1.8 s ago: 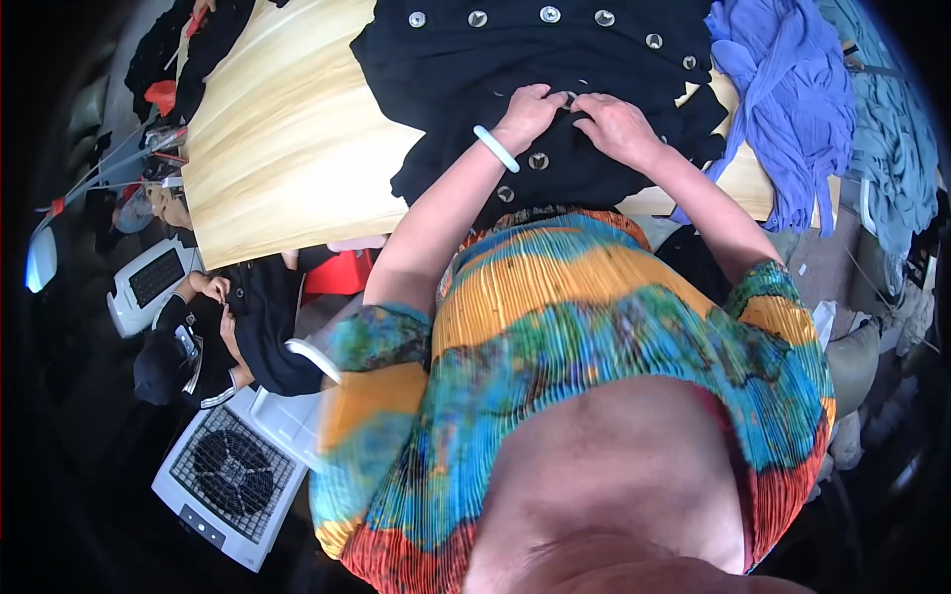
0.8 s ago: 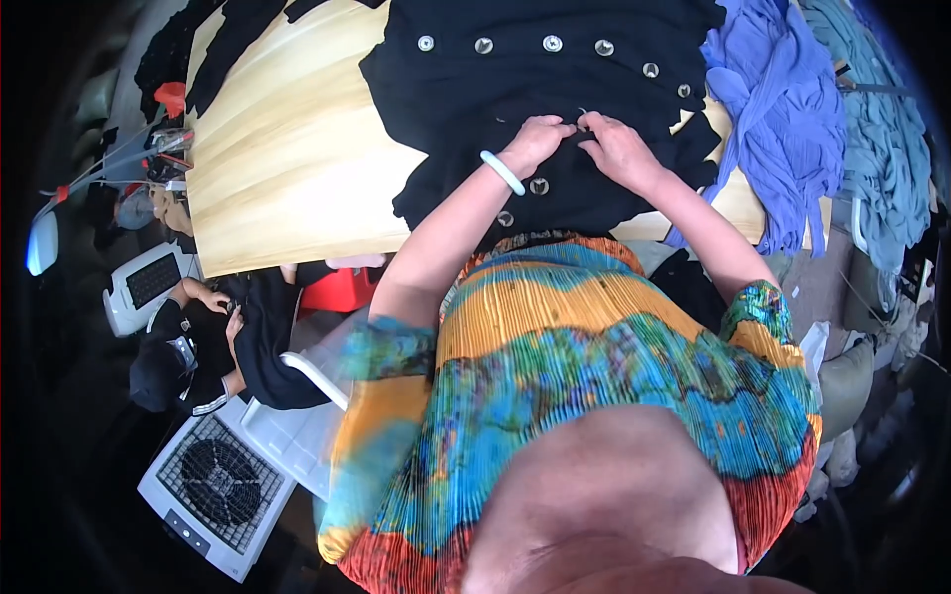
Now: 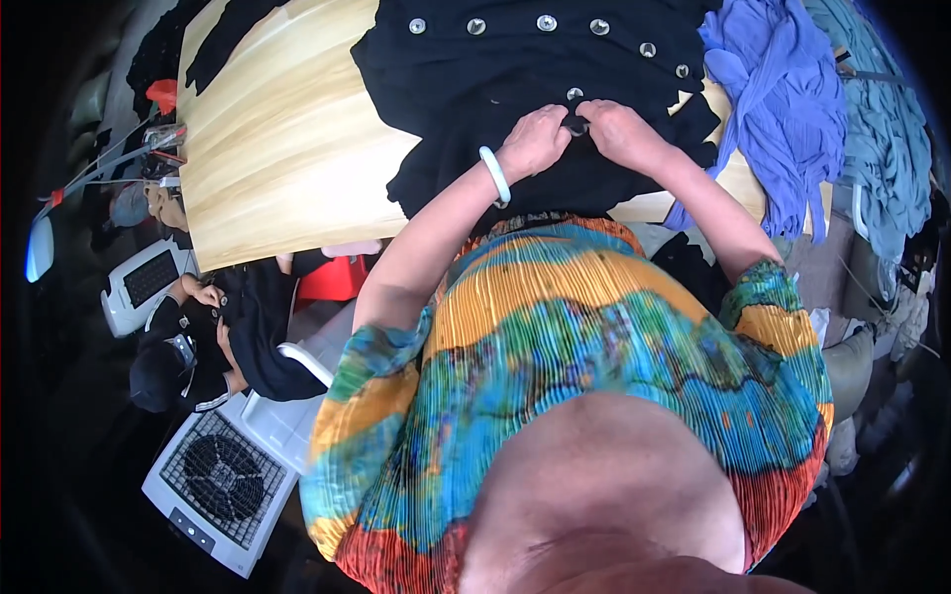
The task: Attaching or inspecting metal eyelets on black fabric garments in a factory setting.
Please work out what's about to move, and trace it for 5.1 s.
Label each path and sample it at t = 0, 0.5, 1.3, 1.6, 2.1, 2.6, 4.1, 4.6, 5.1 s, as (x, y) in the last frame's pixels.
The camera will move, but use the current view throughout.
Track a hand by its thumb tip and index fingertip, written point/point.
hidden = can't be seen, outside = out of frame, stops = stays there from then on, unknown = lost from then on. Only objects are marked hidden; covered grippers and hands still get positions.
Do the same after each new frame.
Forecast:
black cardigan with round buttons: (562, 160) (560, 157) (527, 150) (549, 164) (616, 273) (741, 447) hidden hidden hidden
black cardigan with round buttons: (535, 33) (535, 33) (535, 33) (535, 33) (535, 33) (535, 33) (561, 13) (553, 25) (549, 28)
left hand: (561, 129)/(560, 115) (550, 128)/(550, 121) (433, 183)/(428, 172) (447, 216)/(454, 198) (560, 329)/(578, 339) (657, 265)/(653, 263) (445, 10)/(442, 24) outside/(391, 6) (415, 64)/(404, 48)
right hand: (595, 123)/(590, 119) (617, 119)/(613, 103) (478, 214)/(490, 176) (452, 195)/(480, 170) (593, 324)/(611, 256) (760, 547)/(770, 535) (584, 205)/(591, 186) (475, 65)/(468, 37) (508, 62)/(504, 53)

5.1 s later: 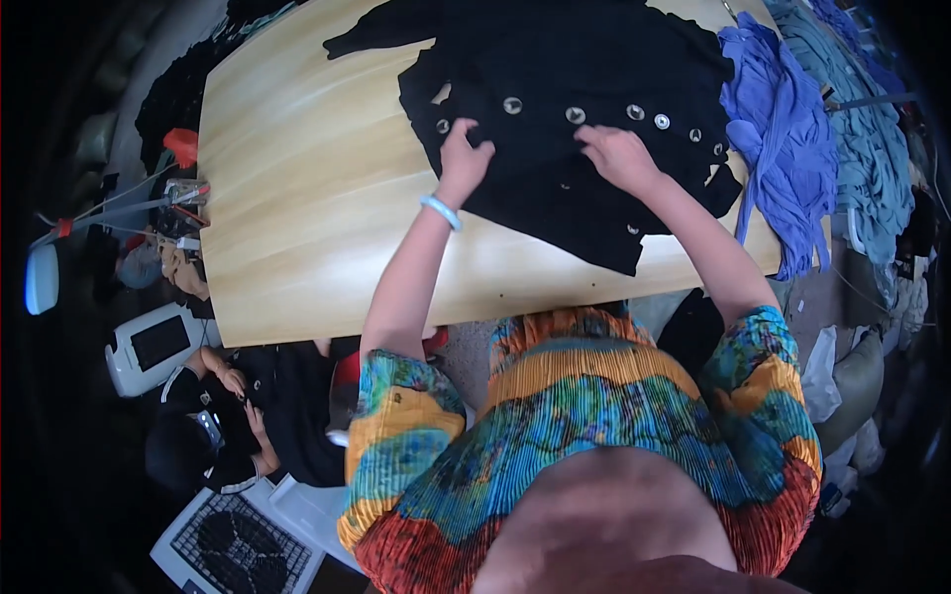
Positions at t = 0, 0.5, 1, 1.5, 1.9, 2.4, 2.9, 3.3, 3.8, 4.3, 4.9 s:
black cardigan with round buttons: (572, 104) (604, 148) (584, 147) (600, 143) (617, 119) (619, 125) (621, 138) (626, 145) (661, 142) (646, 160) (618, 161)
left hand: (490, 145)/(476, 127) (543, 159)/(533, 168) (494, 134)/(478, 139) (547, 171)/(542, 176) (557, 172)/(551, 180) (565, 210)/(556, 209) (551, 209)/(541, 210) (560, 209)/(551, 205) (548, 157)/(555, 121) (466, 144)/(474, 128) (479, 197)/(480, 157)
right hand: (589, 150)/(584, 141) (607, 223)/(597, 216) (531, 239)/(516, 215) (573, 209)/(569, 201) (570, 192)/(575, 181) (563, 207)/(559, 191) (568, 206)/(560, 201) (584, 201)/(580, 206) (639, 218)/(630, 201) (733, 274)/(748, 265) (657, 214)/(660, 184)

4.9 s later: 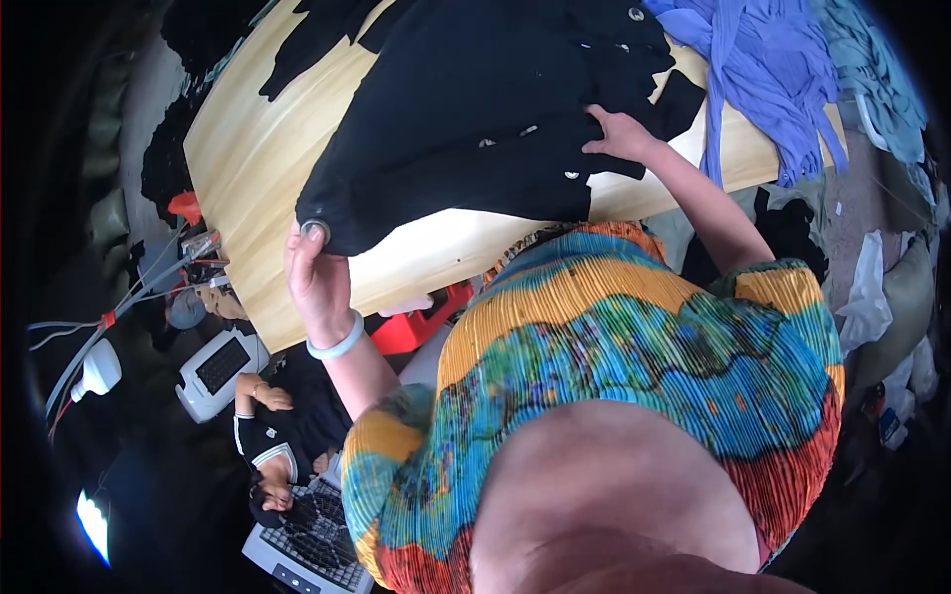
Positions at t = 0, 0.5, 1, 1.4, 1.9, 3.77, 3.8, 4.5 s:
black cardigan with round buttons: (483, 119) (485, 167) (514, 99) (511, 107) (509, 98) (491, 98) (492, 98) (526, 109)
left hand: (311, 237)/(312, 200) (309, 311)/(297, 287) (451, 181)/(439, 188) (477, 148)/(455, 135) (497, 130)/(490, 127) (508, 156)/(507, 138) (510, 157)/(509, 138) (496, 154)/(500, 143)
right hand: (589, 144)/(588, 109) (811, 61)/(804, 25) (539, 125)/(529, 106) (527, 159)/(524, 152) (520, 148)/(513, 139) (525, 148)/(517, 141) (524, 149)/(518, 142) (574, 135)/(567, 125)

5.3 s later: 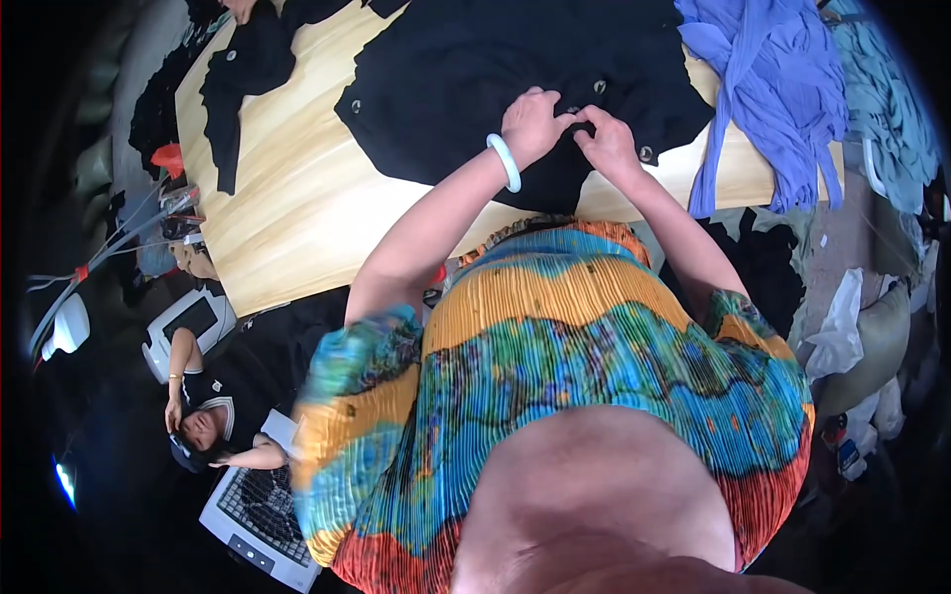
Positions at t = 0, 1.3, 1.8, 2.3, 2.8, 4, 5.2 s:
black cardigan with round buttons: (535, 77) (516, 73) (513, 88) (529, 96) (490, 104) (541, 64) (493, 55)
left hand: (576, 118)/(552, 101) (548, 131)/(539, 123) (542, 154)/(537, 154) (527, 151)/(516, 139) (438, 141)/(437, 144) (476, 103)/(474, 104) (518, 109)/(511, 109)
right hand: (583, 130)/(583, 119) (562, 125)/(561, 122) (549, 143)/(544, 141) (618, 90)/(617, 103) (504, 28)/(507, 4) (497, 117)/(493, 113) (519, 97)/(516, 91)

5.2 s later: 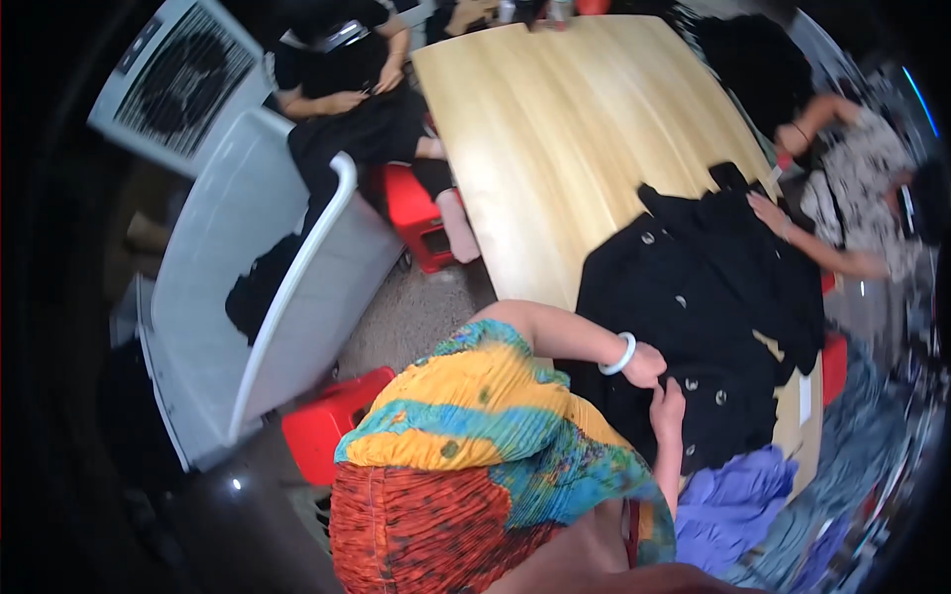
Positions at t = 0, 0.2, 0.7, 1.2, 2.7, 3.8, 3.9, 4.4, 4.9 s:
black cardigan with round buttons: (691, 364) (688, 355) (677, 377) (677, 377) (678, 389) (698, 393) (696, 393) (700, 401) (698, 406)
left hand: (652, 384)/(646, 374) (651, 380)/(648, 373) (643, 371)/(646, 361) (676, 377)/(679, 350) (672, 385)/(673, 379) (697, 397)/(699, 388) (696, 396)/(697, 392) (688, 417)/(693, 409) (684, 411)/(687, 409)
right hand: (661, 385)/(664, 380) (663, 387)/(665, 378) (653, 389)/(655, 383) (672, 408)/(676, 403) (677, 408)/(680, 404) (690, 419)/(694, 413) (689, 418)/(694, 413) (686, 419)/(689, 422) (680, 430)/(681, 424)

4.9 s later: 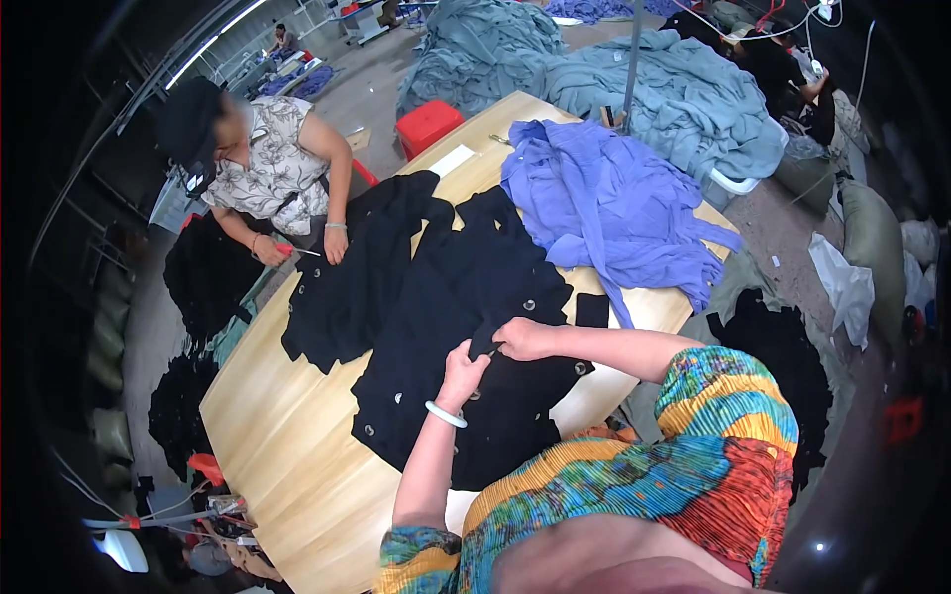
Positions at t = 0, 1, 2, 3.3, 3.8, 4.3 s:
black cardigan with round buttons: (475, 342) (462, 371) (478, 392) (725, 487) (825, 481) hidden
left hand: (486, 356)/(484, 349) (499, 378)/(491, 357) (429, 453)/(427, 463) unknown
right hand: (505, 349)/(501, 346) (511, 371)/(495, 357) (537, 344)/(540, 326) (782, 481)/(773, 460) (887, 455)/(891, 455) (717, 412)/(721, 405)

